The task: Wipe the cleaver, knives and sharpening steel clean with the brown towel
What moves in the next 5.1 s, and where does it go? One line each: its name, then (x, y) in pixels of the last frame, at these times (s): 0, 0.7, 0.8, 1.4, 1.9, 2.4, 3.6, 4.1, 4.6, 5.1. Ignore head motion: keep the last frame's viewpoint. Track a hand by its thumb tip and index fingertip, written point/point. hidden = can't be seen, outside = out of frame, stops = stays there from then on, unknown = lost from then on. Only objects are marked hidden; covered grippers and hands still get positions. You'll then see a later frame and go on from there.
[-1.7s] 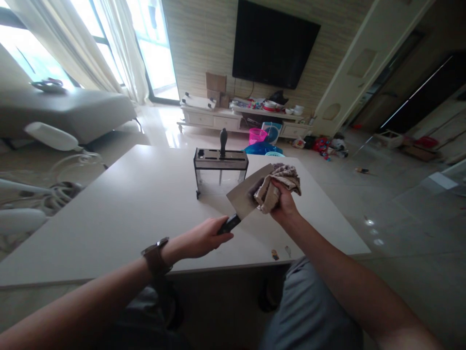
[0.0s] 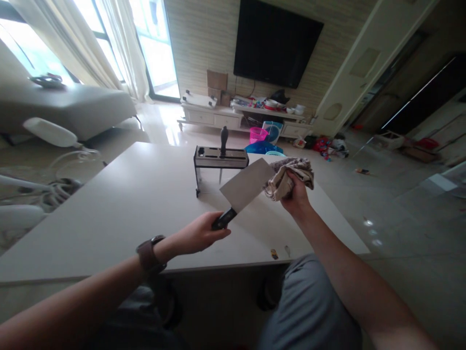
steel cleaver with black handle: (244, 189) (241, 183) (241, 183) (237, 179) (212, 156) (210, 162) (236, 167) (256, 153) (225, 180) (220, 187)
brown towel: (290, 176) (266, 191) (266, 190) (264, 190) (252, 191) (237, 209) hidden (222, 206) (187, 187) (195, 199)
left hand: (233, 231)/(223, 231) (228, 229)/(224, 226) (227, 228)/(223, 226) (216, 221)/(214, 219) (218, 198)/(213, 202) (224, 208)/(224, 203) (247, 236)/(237, 222) (209, 200)/(218, 201) (171, 177)/(187, 173) (200, 183)/(212, 187)
right hand: (286, 171)/(285, 171) (260, 186)/(262, 182) (260, 186)/(262, 182) (260, 187)/(263, 184) (263, 190)/(258, 188) (249, 195)/(236, 199) (230, 208)/(231, 213) (267, 189)/(257, 197) (244, 201)/(237, 214) (231, 210)/(231, 221)

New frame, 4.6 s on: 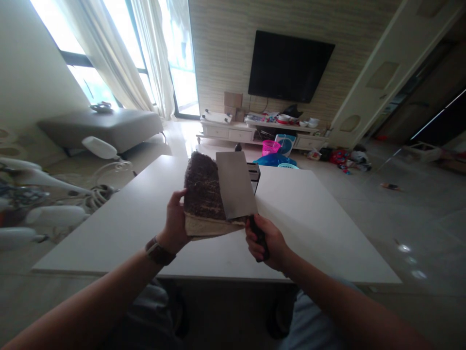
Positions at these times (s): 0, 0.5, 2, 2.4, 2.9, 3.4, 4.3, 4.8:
steel cleaver with black handle: (237, 193) (233, 198) (235, 206) (218, 214) (230, 204) (220, 210) (229, 206) (227, 210)
brown towel: (204, 197) (210, 209) (213, 199) (184, 181) (203, 193) (186, 185) (205, 196) (205, 196)
left hand: (192, 188)/(204, 185) (216, 194)/(225, 198) (219, 196)/(224, 192) (188, 176)/(194, 170) (207, 190)/(214, 187) (193, 181)/(197, 176) (211, 191)/(214, 186) (210, 192)/(213, 188)
right hand: (255, 213)/(248, 225) (242, 221)/(242, 232) (236, 224)/(240, 232) (232, 232)/(238, 239) (236, 226)/(242, 234) (233, 230)/(241, 238) (234, 227)/(242, 236) (235, 233)/(241, 239)

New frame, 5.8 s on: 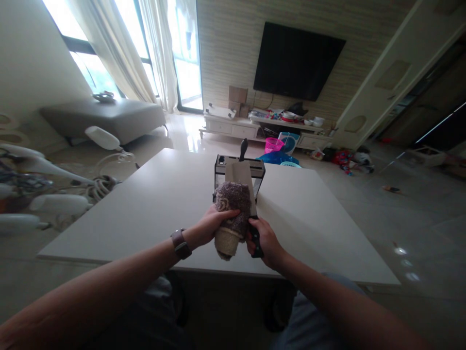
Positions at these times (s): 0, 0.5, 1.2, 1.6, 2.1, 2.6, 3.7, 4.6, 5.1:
steel cleaver with black handle: (248, 183) (244, 181) (245, 194) (229, 208) (224, 212) (225, 211) (225, 217) (226, 222) (226, 217)
brown towel: (231, 214) (223, 206) (225, 205) (204, 186) (190, 176) (197, 180) (191, 181) (200, 194) (197, 186)
left hand: (241, 212)/(239, 208) (231, 210)/(229, 198) (234, 202)/(231, 196) (211, 184)/(212, 180) (195, 172)/(200, 170) (204, 178)/(208, 173) (198, 181)/(200, 174) (205, 197)/(208, 183) (205, 185)/(205, 174)
right hand: (248, 219)/(251, 226) (251, 215)/(254, 221) (245, 220)/(249, 227) (237, 231)/(245, 236) (237, 236)/(244, 240) (236, 236)/(242, 236) (243, 238)/(249, 238) stops

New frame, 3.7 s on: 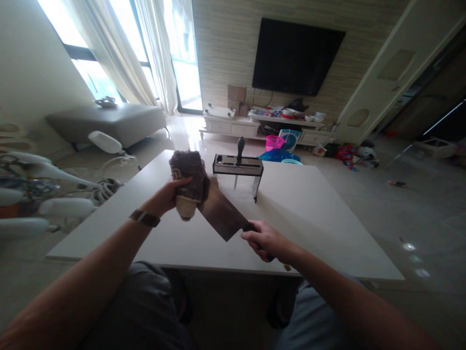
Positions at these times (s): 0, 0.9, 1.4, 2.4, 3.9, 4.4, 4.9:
steel cleaver with black handle: (222, 215) (223, 220) (223, 215) (232, 203) (251, 178) (245, 189) (228, 207)
brown towel: (189, 181) (198, 193) (194, 186) (208, 189) (234, 216) (227, 209) (203, 186)
left hand: (195, 180)/(198, 173) (202, 196)/(205, 182) (201, 184)/(202, 173) (212, 185)/(217, 182) (241, 212)/(242, 207) (234, 204)/(234, 199) (208, 182)/(213, 179)
right hand: (239, 235)/(246, 235) (239, 240)/(243, 239) (240, 237)/(243, 236) (239, 230)/(245, 228) (252, 214)/(258, 219) (243, 221)/(251, 224) (235, 235)/(241, 233)

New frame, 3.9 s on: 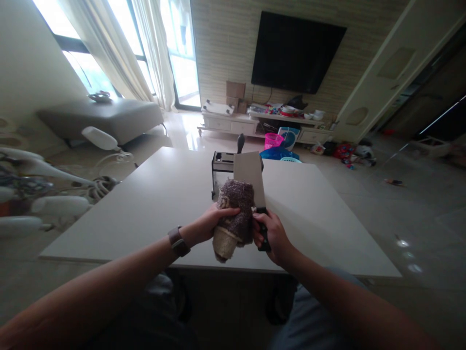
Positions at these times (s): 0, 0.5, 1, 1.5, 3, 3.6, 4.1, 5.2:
steel cleaver with black handle: (251, 177) (245, 188) (229, 206) (221, 206) (232, 202) (230, 202) (239, 191) (239, 189)
brown towel: (234, 215) (227, 208) (202, 185) hidden (204, 186) (201, 184) (228, 206) (228, 204)
left hand: (242, 211)/(242, 206) (234, 203)/(234, 198) (208, 181)/(213, 177) unknown
right hand: (252, 214)/(258, 219) (244, 221)/(251, 224) (235, 235)/(242, 232) (244, 218)/(239, 241) (229, 239)/(233, 236) (233, 234)/(238, 243) (238, 231)/(237, 234) (238, 225)/(240, 233)

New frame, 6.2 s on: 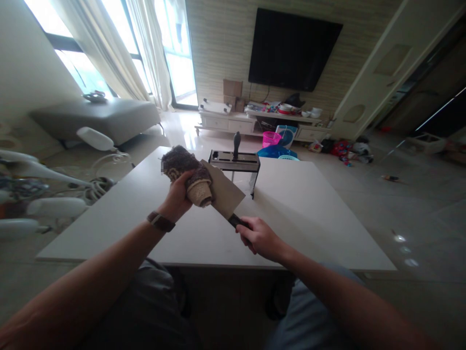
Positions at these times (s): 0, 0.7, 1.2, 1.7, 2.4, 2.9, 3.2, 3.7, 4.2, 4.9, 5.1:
steel cleaver with black handle: (224, 194) (233, 195) (236, 185) (227, 197) (233, 195) (236, 189) (229, 196) (227, 198) (239, 190) (226, 197) (226, 198)
brown towel: (189, 174) (210, 189) (227, 204) (199, 180) (210, 192) (219, 198) (202, 181) (199, 184) (223, 205) (195, 180) (199, 183)
left hand: (196, 172)/(198, 167) (217, 188)/(220, 185) (233, 201)/(230, 193) (207, 177)/(207, 173) (219, 190)/(221, 187) (227, 194)/(225, 188) (209, 179)/(209, 173) (206, 182)/(208, 177) (230, 201)/(230, 197) (202, 178)/(205, 174) (206, 182)/(210, 179)

